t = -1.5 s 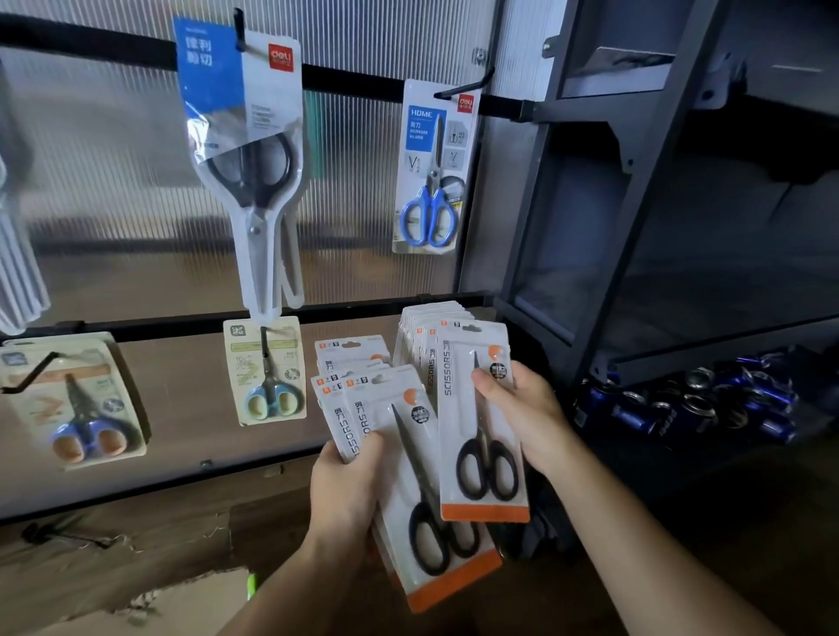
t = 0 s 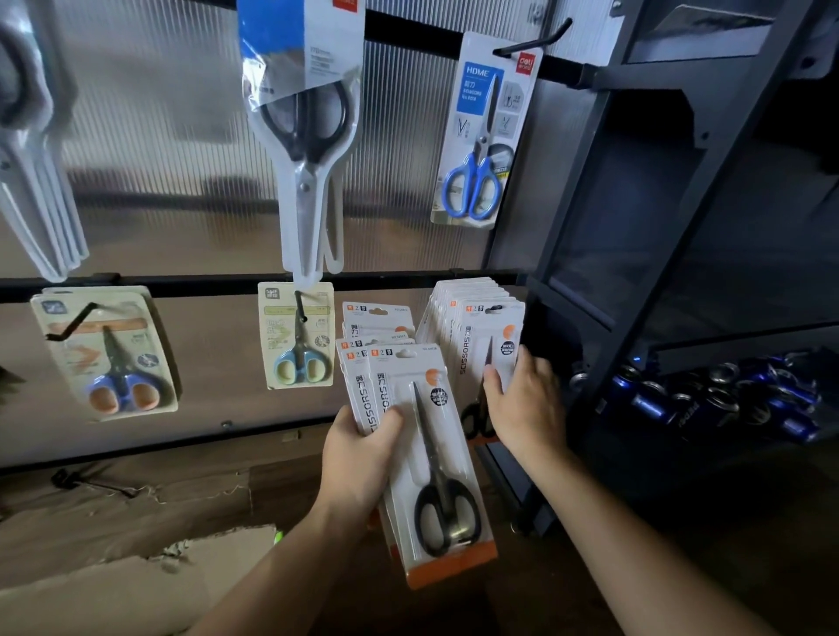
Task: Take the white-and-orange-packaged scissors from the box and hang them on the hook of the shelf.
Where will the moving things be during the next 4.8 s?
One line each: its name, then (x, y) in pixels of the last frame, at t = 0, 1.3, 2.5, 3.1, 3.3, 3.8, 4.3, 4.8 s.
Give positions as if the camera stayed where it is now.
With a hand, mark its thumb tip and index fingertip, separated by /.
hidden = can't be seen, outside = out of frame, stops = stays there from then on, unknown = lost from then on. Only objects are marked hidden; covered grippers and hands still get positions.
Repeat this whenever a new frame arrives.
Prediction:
stack of white-and-orange scissors packs: (417, 459) (372, 436) (394, 452) (409, 448) (425, 449) (436, 427) (422, 424) (425, 417)
white-and-orange scissors pack: (488, 370) (485, 353) (485, 353) hidden hidden hidden hidden hidden
white-and-orange scissors pack: hidden hidden (465, 475) (504, 391) (499, 381) (498, 354) hidden hidden
white-and-orange scissors pack: hidden hidden hidden (434, 469) (448, 468) (474, 449) (501, 392) (494, 375)
left hand: (397, 406)/(393, 398) (337, 397)/(351, 399) (411, 422)/(408, 414) (396, 400)/(392, 392) (415, 402)/(413, 395) (444, 393)/(436, 382) (416, 388)/(408, 381) (423, 379)/(416, 372)
right hand: (489, 363)/(524, 341) (393, 407)/(400, 383) (450, 410)/(458, 391) (490, 360)/(517, 312) (483, 359)/(514, 306) (458, 411)/(475, 369) (494, 356)/(521, 312) (480, 366)/(520, 313)

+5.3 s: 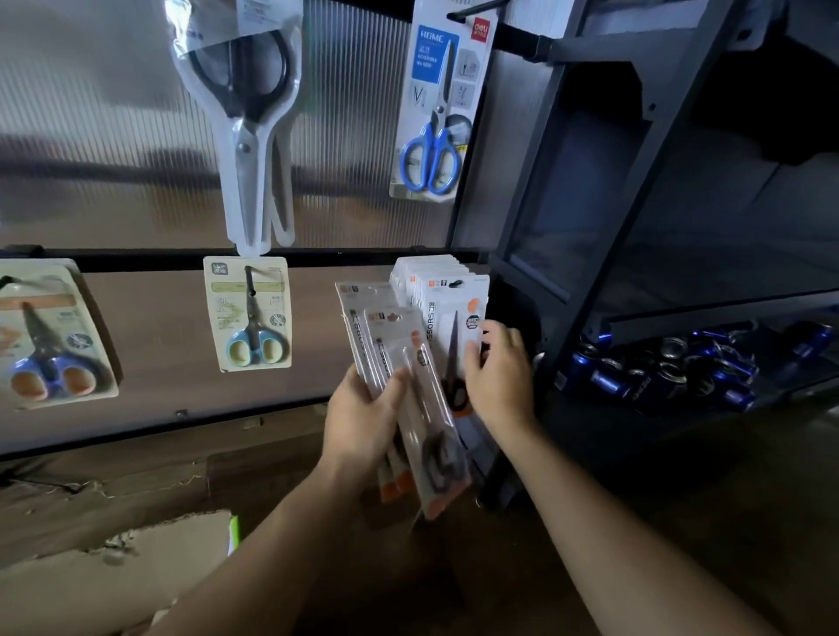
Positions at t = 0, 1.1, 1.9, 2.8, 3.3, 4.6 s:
stack of white-and-orange scissors packs: (406, 400) (407, 573) (316, 544) (289, 488) (313, 453) outside
white-and-orange scissors pack: (458, 344) (453, 338) (453, 338) (453, 338) (441, 336) (295, 244)
white-and-orange scissors pack: hidden (493, 558) (458, 528) (330, 457) (346, 422) outside
left hand: (405, 367)/(398, 365) (417, 557)/(411, 555) (331, 525)/(322, 516) (301, 458)/(312, 448) (312, 434)/(321, 427) outside
right hand: (465, 343)/(472, 329) (466, 567)/(478, 528) (442, 546)/(416, 510) (361, 385)/(376, 363) (416, 360)/(459, 325) outside/(55, 122)

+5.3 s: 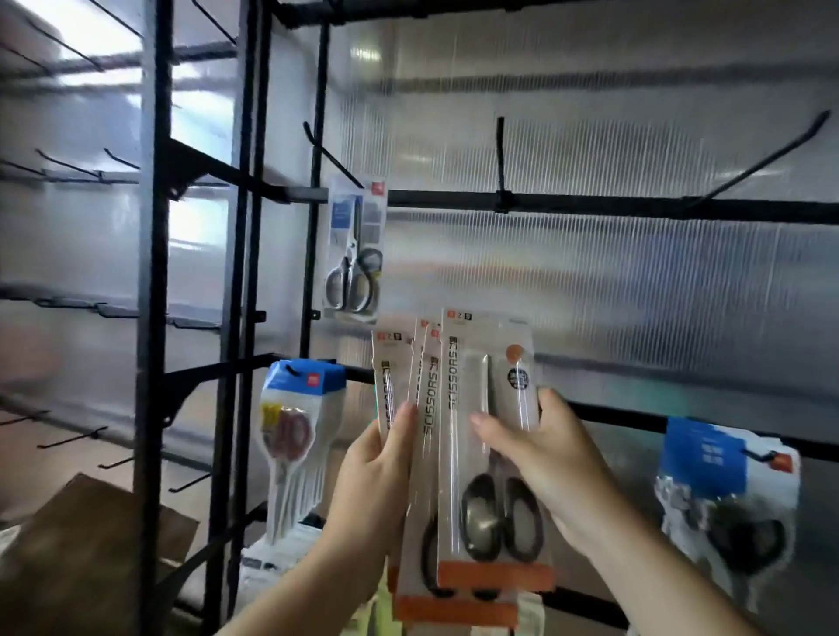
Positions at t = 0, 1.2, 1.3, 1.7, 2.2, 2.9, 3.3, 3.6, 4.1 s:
stack of white-and-orange scissors packs: (417, 472) (348, 257) (343, 247) (400, 257) (403, 264) (372, 251) (404, 277) (415, 288) (408, 267)
white-and-orange scissors pack: (492, 449) (495, 244) (499, 252) (515, 259) hidden hidden hidden hidden hidden
white-and-orange scissors pack: hidden (367, 260) (359, 246) (417, 256) (472, 271) (510, 263) (504, 271) (505, 263) hidden
white-and-orange scissors pack: hidden hidden hidden hidden hidden (390, 242) (419, 269) (435, 281) (499, 239)
left hand: (414, 400)/(438, 425) (353, 215)/(348, 231) (341, 203)/(340, 211) (406, 200)/(397, 226) (408, 201)/(441, 231) (338, 197)/(351, 248) (375, 215)/(383, 267) (391, 222)/(400, 272) (379, 198)/(399, 252)
right hand: (459, 414)/(506, 377) (482, 200)/(524, 127) (488, 204)/(532, 136) (508, 223)/(531, 193) (490, 197)/(512, 173) (522, 185)/(548, 159) (508, 212)/(532, 188) (520, 205)/(530, 214) (518, 176)/(563, 123)

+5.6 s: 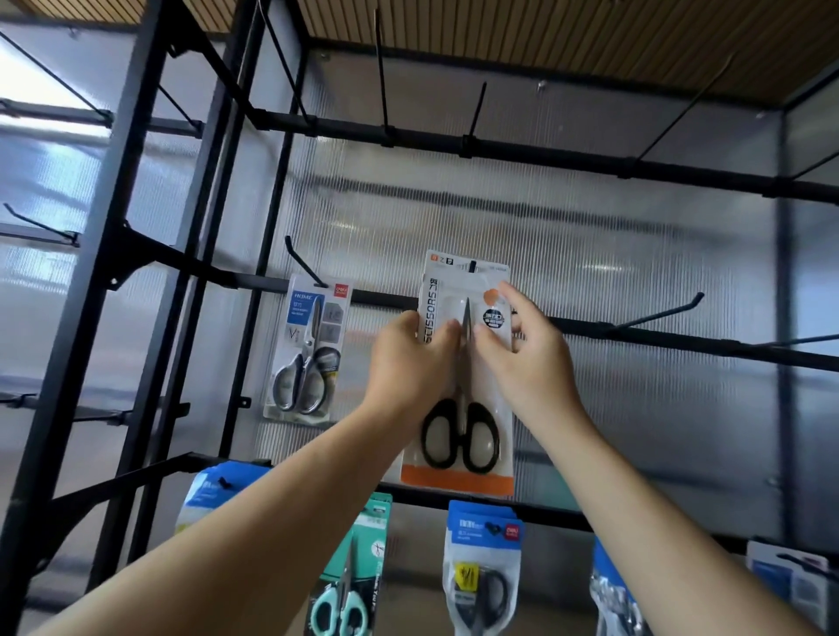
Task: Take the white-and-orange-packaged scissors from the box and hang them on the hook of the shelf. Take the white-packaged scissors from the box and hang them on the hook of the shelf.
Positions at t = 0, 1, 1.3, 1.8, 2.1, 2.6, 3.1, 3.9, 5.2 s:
left hand: (452, 313)/(439, 339) (453, 311)/(422, 270) (457, 320)/(440, 260) (457, 337)/(454, 281) (451, 360)/(442, 296) (450, 416)/(434, 353) (443, 601)/(427, 512) outside outside
right hand: (477, 323)/(499, 276) (489, 315)/(504, 270) (492, 322)/(502, 278) (479, 336)/(485, 299) (472, 352)/(477, 315) (460, 401)/(484, 344) (466, 563)/(497, 495) outside outside

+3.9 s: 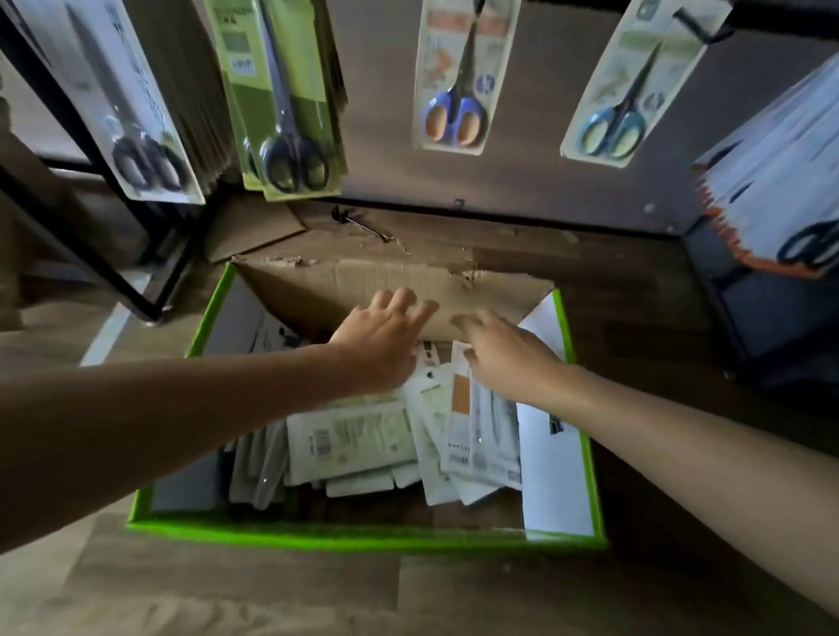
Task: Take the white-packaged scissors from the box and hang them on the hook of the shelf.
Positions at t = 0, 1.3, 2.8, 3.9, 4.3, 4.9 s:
stack of white scissors packs: (475, 413) (423, 319) (385, 273) (370, 302) (389, 290) (459, 255)
white scissors pack: hidden (452, 318) (474, 321) (458, 306) (458, 313) (503, 268)
left hand: (419, 347)/(438, 292) (368, 284)/(395, 315) (368, 265)/(378, 254) (365, 319)/(371, 303) (391, 320)/(391, 297) (469, 222)/(471, 214)
right hand: (472, 348)/(449, 315) (441, 288)/(449, 283) (471, 269)/(448, 290) (473, 259)/(463, 242) (464, 264)/(457, 252) (513, 205)/(505, 196)

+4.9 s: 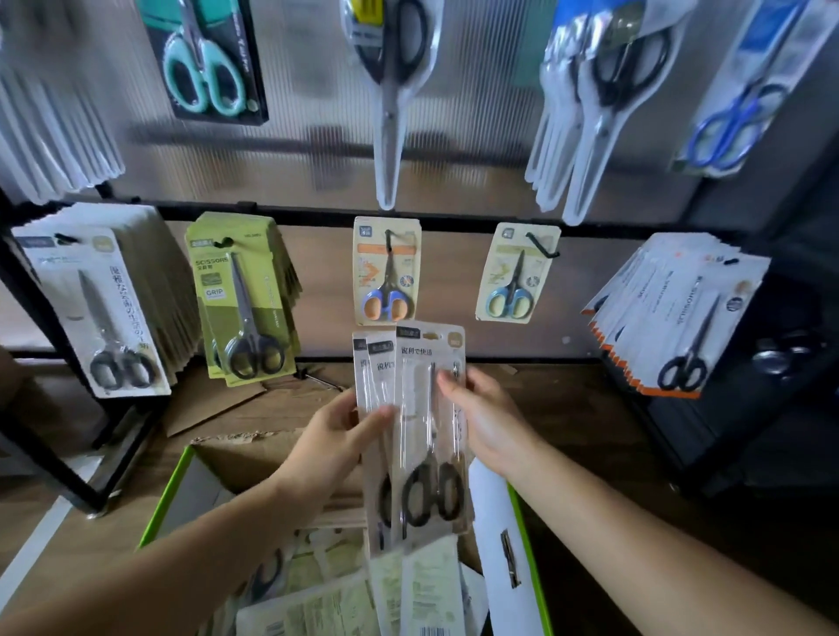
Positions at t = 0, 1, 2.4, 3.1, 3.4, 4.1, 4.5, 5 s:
stack of white scissors packs: (387, 439) (348, 254) (279, 418) (24, 406) outside outside outside outside
white scissors pack: (431, 435) (428, 254) (336, 412) (106, 393) (93, 347) (91, 281) (48, 224) hidden
white scissors pack: hidden hidden hidden hidden outside outside (58, 353) (81, 326)
left hand: (395, 407)/(398, 396) (355, 161)/(350, 205) (283, 371)/(271, 365) (23, 345)/(34, 363) outside outside outside outside
right hand: (435, 379)/(428, 371) (428, 173)/(427, 167) (340, 355)/(336, 347) (121, 320)/(138, 319) (100, 274)/(115, 284) (94, 267)/(130, 304) (58, 267)/(107, 285) (65, 250)/(107, 266)

